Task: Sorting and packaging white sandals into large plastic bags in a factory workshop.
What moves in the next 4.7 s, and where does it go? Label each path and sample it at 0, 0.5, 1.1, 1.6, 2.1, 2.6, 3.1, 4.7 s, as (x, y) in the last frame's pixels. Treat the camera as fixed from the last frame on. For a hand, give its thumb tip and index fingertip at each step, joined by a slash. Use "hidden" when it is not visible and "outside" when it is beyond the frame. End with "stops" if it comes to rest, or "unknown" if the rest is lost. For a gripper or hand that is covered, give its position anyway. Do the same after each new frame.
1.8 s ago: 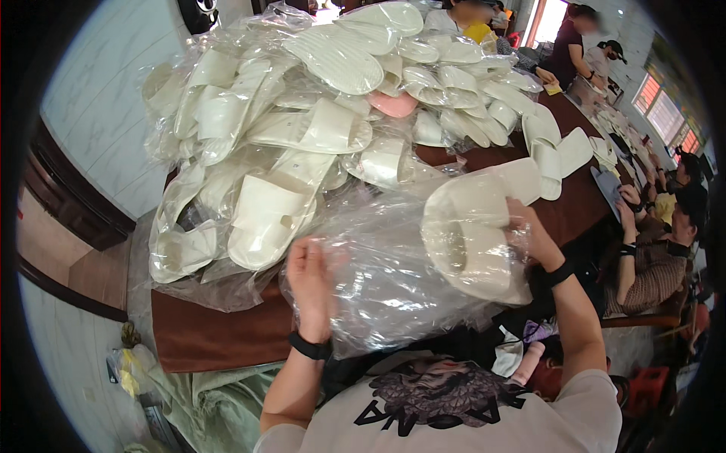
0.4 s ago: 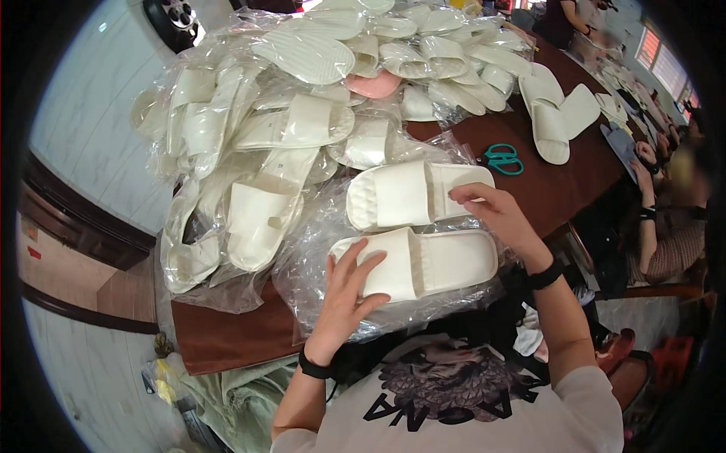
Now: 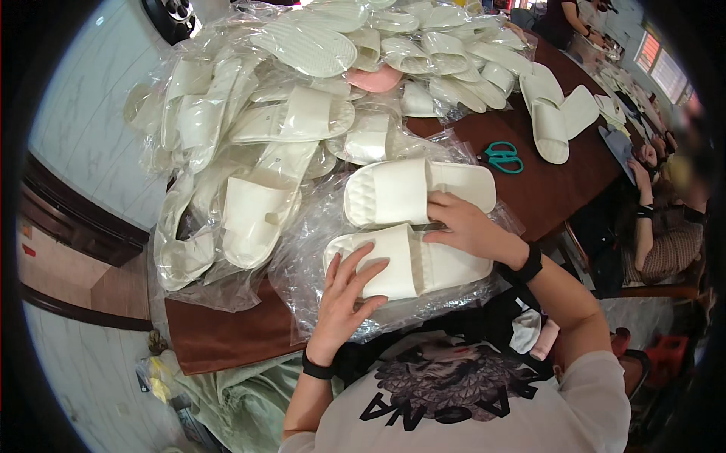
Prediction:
white slide sandal with quilted insole: (417, 191) (397, 196) (488, 129) (519, 111) (543, 99) (560, 90) stops
white slide sandal with quilted insole: (406, 262) (396, 266) (472, 180) hidden hidden hidden hidden hidden
white slide sandal with notched strap: hidden hidden hidden hidden hidden hidden (295, 253) (377, 208)
white slide sandal with notched strap and size sticker: (263, 206) (263, 206) (263, 206) (263, 206) (263, 206) (256, 208) (256, 219) (419, 263)
clear plastic bag: (254, 224) (254, 224) (254, 224) (254, 224) (254, 224) (249, 225) (264, 224) (405, 262)
left hand: (385, 303)/(382, 265) (372, 298)/(372, 268) (341, 282)/(336, 258) (346, 281)/(344, 261) (358, 294)/(347, 264) (258, 225)/(253, 202) (225, 232)/(216, 215) (383, 299)/(344, 241)
right hand: (429, 232)/(417, 209) (403, 239)/(401, 224) (508, 153)/(512, 152) (572, 60)/(579, 68) (432, 282)/(406, 235) (432, 279)/(406, 234) (430, 278)/(405, 237) (513, 306)/(498, 289)

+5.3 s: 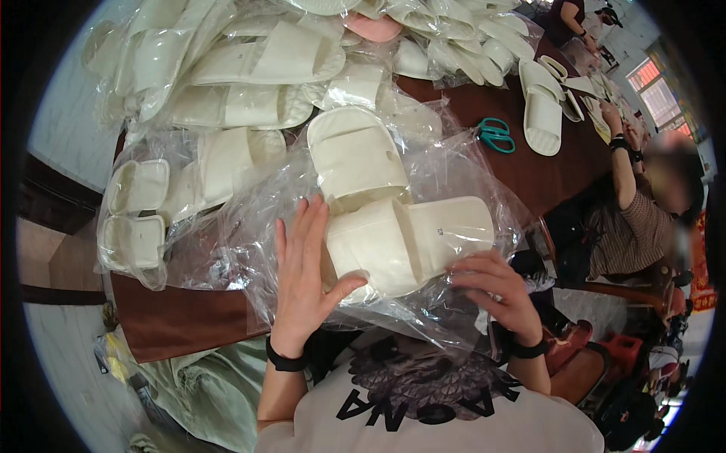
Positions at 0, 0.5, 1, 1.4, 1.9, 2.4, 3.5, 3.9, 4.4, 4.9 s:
white slide sandal with notched strap: (358, 168) (361, 162) (377, 178) (384, 189) (375, 191) (384, 209) (391, 200) (442, 181) (423, 160) (435, 171)
white slide sandal with notched strap and size sticker: (403, 243) (417, 233) (448, 232) (434, 264) (419, 270) (428, 306) (429, 297) (464, 279) (476, 258) (455, 250)
clear plastic bag: (380, 238) (382, 231) (381, 227) (385, 238) (381, 248) (383, 264) (377, 229) (390, 223) (393, 218) (378, 228)
left hand: (370, 280)/(319, 204) (339, 266)/(299, 206) (341, 253)/(325, 208) (342, 254)/(335, 213) (335, 251)/(332, 211) (334, 253)/(329, 214) (338, 251)/(329, 217) (328, 249)/(325, 213) (262, 281)/(265, 254) (297, 239)/(279, 192)
right hand: (466, 297)/(454, 283) (446, 272)/(448, 244) (483, 240)/(490, 226) (479, 276)/(465, 242) (473, 244)/(476, 210) (490, 294)/(480, 277) (462, 265)/(457, 238) (515, 234)/(497, 213) (501, 174)/(485, 161) (490, 158)/(476, 153)

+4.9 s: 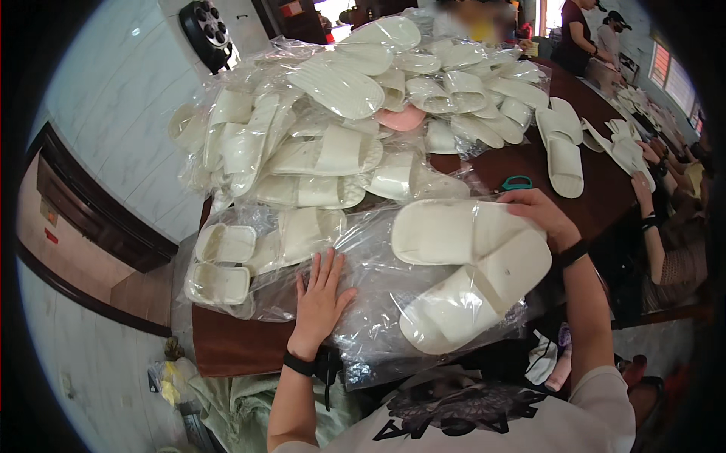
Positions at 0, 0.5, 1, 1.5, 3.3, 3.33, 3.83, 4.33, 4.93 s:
white slide sandal with notched strap: (465, 232) (564, 167) (476, 98) (420, 144) (432, 202) stops
white slide sandal with notched strap and size sticker: (476, 294) (533, 244) (414, 217) (404, 249) stops
clear plastic bag: (420, 283) (428, 269) (434, 279) (403, 297) stops
teal-handled scissors: (515, 185) (515, 185) (515, 185) hidden (477, 246) (477, 246) (506, 213) (526, 208) (526, 208)
thin white string: hidden hidden hidden hidden (419, 239) (420, 240) (419, 245) (403, 245) (188, 337)
left hand: (355, 293)/(340, 256) (357, 281)/(341, 248) (358, 275)/(341, 244) (322, 256)/(316, 234) (409, 249)/(407, 244) (410, 249)/(408, 244) (412, 252)/(412, 248) (395, 254)/(396, 249) (153, 362)/(153, 356)
right hand: (506, 213)/(496, 211) (608, 184)/(597, 174) (549, 119)/(530, 110) (485, 139)/(471, 134) (488, 266)/(497, 226) (484, 268)/(493, 229) (501, 228)/(512, 203) (434, 261)/(427, 230) (448, 253)/(438, 222)

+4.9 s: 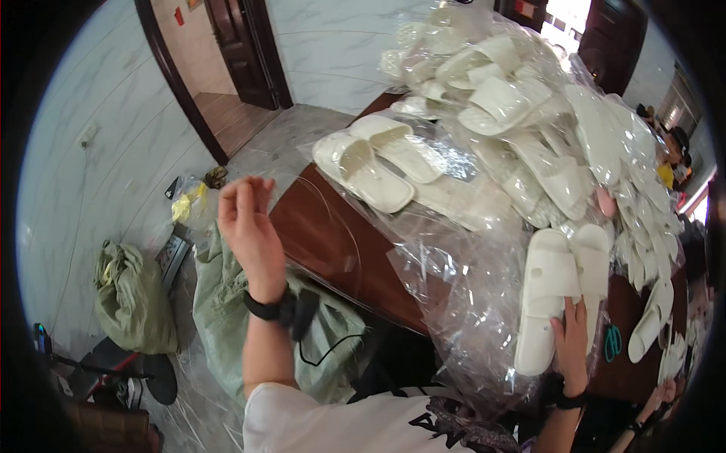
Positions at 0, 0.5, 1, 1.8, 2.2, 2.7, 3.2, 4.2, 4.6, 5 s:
white slide sandal with notched strap: (591, 277) (599, 278) (601, 281) (589, 283) (572, 351) (543, 336) (592, 359) (663, 292) stops
white slide sandal with notched strap and size sticker: (544, 297) (544, 297) (544, 297) (544, 297) (529, 278) (541, 285) (605, 311) (659, 283) stops
clear plastic bag: (488, 311) (488, 311) (488, 311) (488, 311) (488, 311) (488, 311) (488, 311) (502, 317) (512, 325) (527, 339)
thin white string: (318, 198) (257, 130) hidden hidden hidden hidden hidden hidden hidden hidden
left hand: (244, 187)/(250, 181) (242, 124)/(245, 123) (298, 159)/(300, 153) (500, 284)/(522, 261) (514, 274)/(528, 250) (509, 276)/(524, 252) (503, 263)/(506, 245) (510, 249)/(518, 233) (445, 285)/(453, 264) (495, 294)/(500, 283)
right hand: (557, 322)/(571, 295) (566, 334)/(579, 307) (562, 333)/(577, 316) (604, 294)/(600, 278) (599, 375)/(600, 354) (570, 326)/(565, 312) (638, 340)/(633, 330) (569, 354)/(592, 326) (614, 346)/(624, 322) (627, 351)/(634, 328)

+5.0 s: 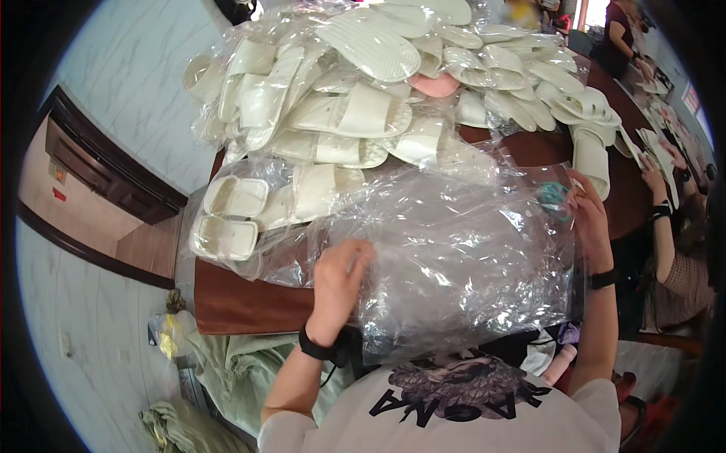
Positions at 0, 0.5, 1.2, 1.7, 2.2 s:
clear plastic bag: (459, 260) (454, 247) (450, 244) (451, 248) (441, 258)
left hand: (366, 259)/(364, 247) (350, 206)/(356, 207) (345, 192)/(356, 192) (358, 192)/(362, 184) (367, 221)/(367, 216)
right hand: (577, 198)/(568, 171) (557, 190)/(552, 167) (405, 334)/(372, 303) (395, 251)/(385, 215) (362, 194)/(369, 179)

